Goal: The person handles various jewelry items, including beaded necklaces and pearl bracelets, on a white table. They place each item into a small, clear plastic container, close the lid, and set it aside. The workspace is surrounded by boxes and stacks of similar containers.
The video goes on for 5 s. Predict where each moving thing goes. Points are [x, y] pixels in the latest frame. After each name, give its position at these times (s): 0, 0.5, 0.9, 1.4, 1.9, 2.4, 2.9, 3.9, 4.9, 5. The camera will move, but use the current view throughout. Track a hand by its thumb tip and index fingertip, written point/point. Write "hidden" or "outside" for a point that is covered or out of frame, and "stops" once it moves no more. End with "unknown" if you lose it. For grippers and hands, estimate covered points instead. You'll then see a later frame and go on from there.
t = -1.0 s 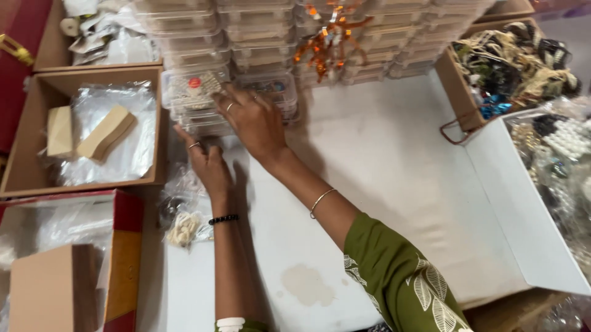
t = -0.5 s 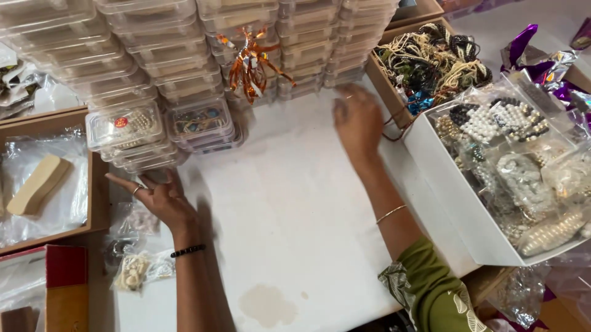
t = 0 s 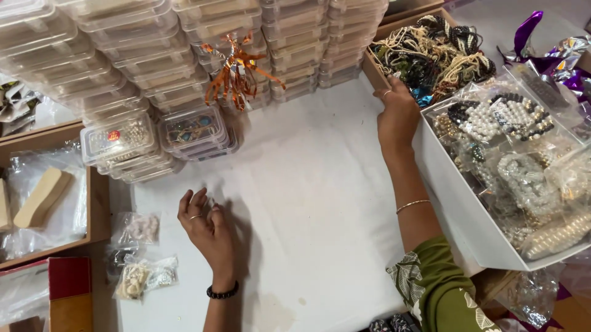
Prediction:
brown beaded necklace: [346, 145] [287, 167] [252, 189] [254, 203] [248, 211] [242, 209] [243, 221] hidden [261, 209] hidden
left hand: [212, 208]/[202, 191] [243, 209]/[235, 183] [253, 209]/[231, 178] [247, 199]/[279, 204] [225, 197]/[244, 187] [220, 197]/[229, 192] [226, 195]/[241, 177] [240, 201]/[267, 181] [242, 201]/[265, 182] [225, 199]/[257, 180]
right hand: [390, 107]/[375, 93] [253, 193]/[233, 188] [274, 179]/[259, 175] [244, 173]/[245, 172] [239, 205]/[232, 203] [260, 193]/[249, 193] [244, 214]/[229, 215] [242, 207]/[239, 168] [244, 182]/[234, 156] [241, 192]/[239, 164]

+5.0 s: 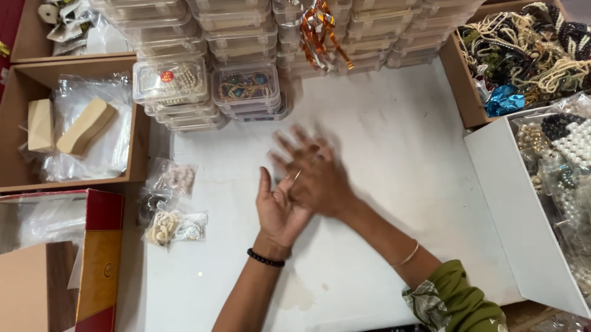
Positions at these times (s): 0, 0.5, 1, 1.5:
left hand: [269, 166]/[304, 153] [289, 178]/[309, 163] [284, 172]/[312, 149] [272, 170]/[307, 148]
right hand: [288, 162]/[290, 132] [287, 171]/[269, 147] [262, 211]/[238, 184] [254, 244]/[228, 225]

